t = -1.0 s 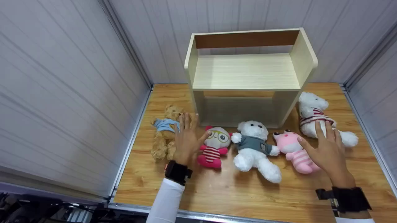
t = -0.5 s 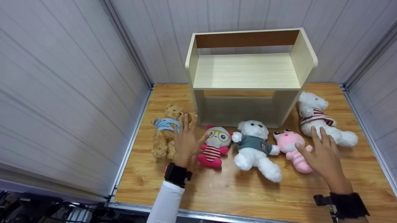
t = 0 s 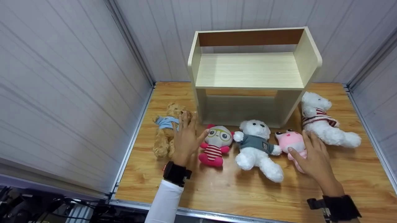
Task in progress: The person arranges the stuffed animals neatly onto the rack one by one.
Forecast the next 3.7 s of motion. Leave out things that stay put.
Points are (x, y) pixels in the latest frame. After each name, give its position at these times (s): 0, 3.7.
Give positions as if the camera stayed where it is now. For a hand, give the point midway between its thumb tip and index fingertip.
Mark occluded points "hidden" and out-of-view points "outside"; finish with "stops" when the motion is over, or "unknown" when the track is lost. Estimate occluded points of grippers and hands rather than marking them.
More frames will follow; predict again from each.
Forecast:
left hand: (200, 120) (193, 54)
right hand: (295, 140) (265, 158)

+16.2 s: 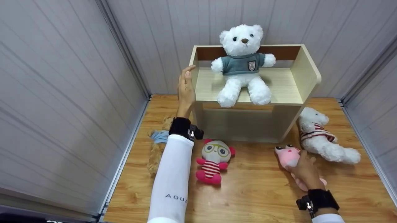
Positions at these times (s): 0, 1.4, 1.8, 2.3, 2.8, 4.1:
pink plush frog: (293, 163) (297, 165) (297, 166) (297, 166) (300, 168) (286, 130)
right hand: (292, 158) (293, 166) (293, 169) (295, 172) (300, 175) (298, 133)

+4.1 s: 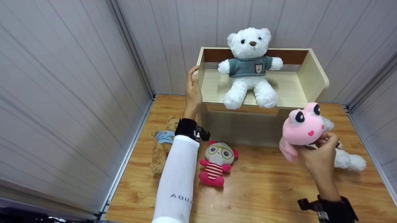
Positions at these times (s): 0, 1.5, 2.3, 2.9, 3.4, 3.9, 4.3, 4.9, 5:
pink plush frog: (301, 132) (301, 80) (293, 75) (294, 75) (294, 73) (295, 69) stops
right hand: (304, 138) (301, 81) (293, 79) (293, 79) (292, 79) (289, 81) (290, 81) (289, 87) (289, 88)

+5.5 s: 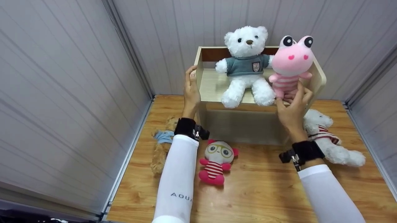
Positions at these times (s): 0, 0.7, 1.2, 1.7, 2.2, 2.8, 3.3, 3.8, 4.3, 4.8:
left hand: (193, 69) (193, 70) (193, 69) (193, 69) (191, 68) (191, 72) (192, 81) (191, 102) (210, 130) (223, 151)
right hand: (287, 88) (310, 80) (315, 61) (312, 67) (313, 62) stops

